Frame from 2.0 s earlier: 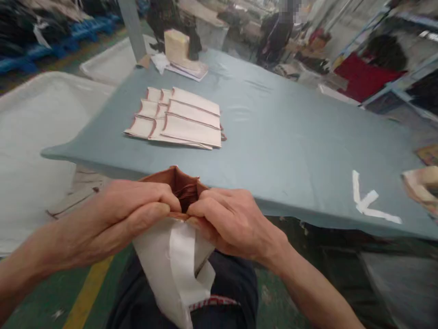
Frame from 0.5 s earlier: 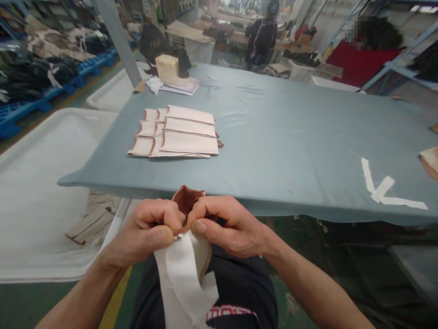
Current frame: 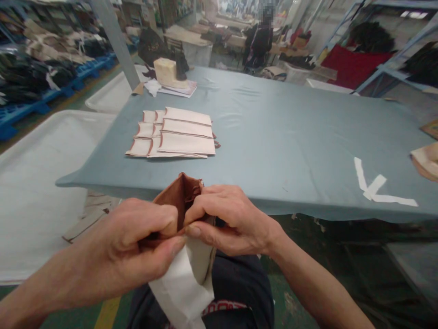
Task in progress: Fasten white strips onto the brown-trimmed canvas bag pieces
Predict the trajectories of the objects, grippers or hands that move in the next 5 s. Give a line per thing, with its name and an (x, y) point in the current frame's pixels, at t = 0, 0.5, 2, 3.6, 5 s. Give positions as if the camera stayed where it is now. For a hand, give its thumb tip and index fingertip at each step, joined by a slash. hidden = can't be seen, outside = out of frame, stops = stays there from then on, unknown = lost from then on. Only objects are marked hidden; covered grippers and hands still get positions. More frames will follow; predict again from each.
brown-trimmed canvas bag: (185, 254) (189, 237) (182, 243) (178, 256) (182, 251)
left hand: (173, 231)/(144, 251) (142, 190)/(146, 208) (186, 206)/(183, 216) (176, 211)/(175, 216) (180, 213)/(168, 217)
right hand: (184, 236)/(190, 235) (199, 212)/(212, 210) (196, 206)/(204, 213) (191, 202)/(187, 205) (178, 219)/(192, 217)

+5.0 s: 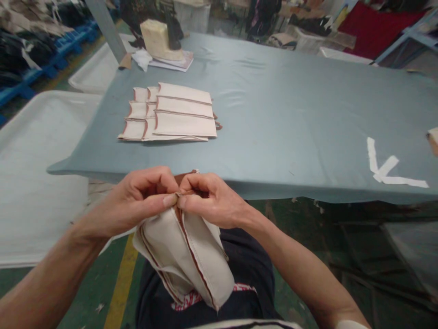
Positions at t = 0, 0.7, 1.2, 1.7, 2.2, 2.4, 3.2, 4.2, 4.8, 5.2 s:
brown-trimmed canvas bag: (183, 239) (184, 237) (190, 236) (194, 236) (197, 231) (197, 229) (193, 237) (190, 241) (178, 246) (167, 251)
left hand: (180, 199)/(166, 204) (167, 196)/(173, 203) (172, 201)/(190, 198) (176, 195)/(186, 193) (180, 190)/(187, 197) (187, 190)/(190, 196) (178, 194)/(177, 207) (172, 206)/(168, 222) (160, 212)/(165, 231) (171, 221)/(175, 227)
right hand: (177, 206)/(193, 204) (189, 202)/(197, 205) (185, 200)/(195, 201) (194, 204)/(199, 207) (198, 198)/(207, 206) (198, 197)/(208, 203) (200, 203)/(203, 206) (190, 213)/(195, 219) (180, 219)/(182, 214) (184, 222)/(183, 234)

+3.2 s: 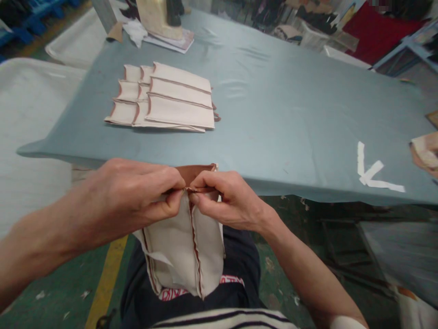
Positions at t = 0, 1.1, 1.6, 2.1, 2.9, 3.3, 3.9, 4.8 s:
brown-trimmed canvas bag: (183, 234) (180, 238) (167, 244) (154, 250) (163, 246) (158, 250) (154, 246) (151, 240)
left hand: (170, 188)/(167, 201) (161, 201)/(157, 217) (148, 206)/(153, 228) (160, 219)/(164, 223) (160, 208)/(166, 222) (159, 205)/(163, 219) (151, 210)/(147, 227) (152, 204)/(153, 220)
right hand: (193, 198)/(196, 202) (182, 209)/(187, 215) (170, 215)/(173, 210) (174, 218)/(173, 231) (182, 218)/(183, 226) (174, 216)/(176, 226) (172, 216)/(176, 229) (157, 213)/(173, 216)

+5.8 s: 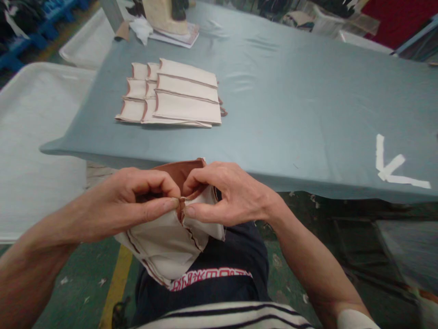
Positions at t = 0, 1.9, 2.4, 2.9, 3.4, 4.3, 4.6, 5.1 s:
brown-trimmed canvas bag: (172, 227) (224, 216) (216, 214) (205, 218) (203, 216) (211, 210) (204, 210) (198, 209)
right hand: (184, 208)/(187, 202) (215, 194)/(219, 200) (218, 194)/(221, 200) (210, 197)/(210, 204) (199, 190)/(206, 196) (218, 181)/(225, 187) (219, 187)/(225, 179) (211, 192)/(227, 190)

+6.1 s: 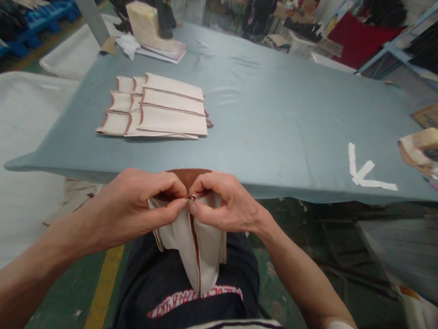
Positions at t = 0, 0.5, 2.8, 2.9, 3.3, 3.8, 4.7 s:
brown-trimmed canvas bag: (193, 230) (188, 233) (189, 244) (190, 244) (190, 243) (183, 240) (186, 245)
right hand: (189, 207)/(196, 206) (189, 203)/(193, 206) (183, 214)/(190, 214) (184, 212)/(191, 213) (186, 211)/(187, 212) (174, 218)/(186, 219) (167, 229)/(198, 221)

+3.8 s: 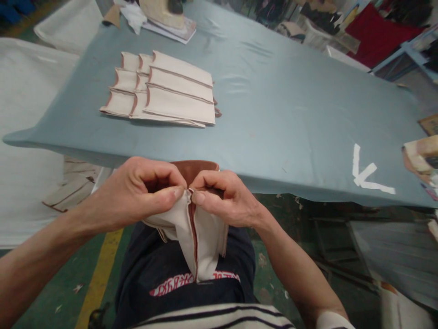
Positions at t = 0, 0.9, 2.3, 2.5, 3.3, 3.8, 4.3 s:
brown-trimmed canvas bag: (193, 223) (198, 228) (203, 226) stops
left hand: (180, 193)/(176, 205) (190, 194)/(174, 211) unknown
right hand: (185, 201)/(196, 203) (181, 210)/(210, 205) (198, 190)/(200, 194) (198, 188)/(200, 193) (197, 195)/(203, 198) (198, 191)/(208, 194) (205, 192)/(208, 197)

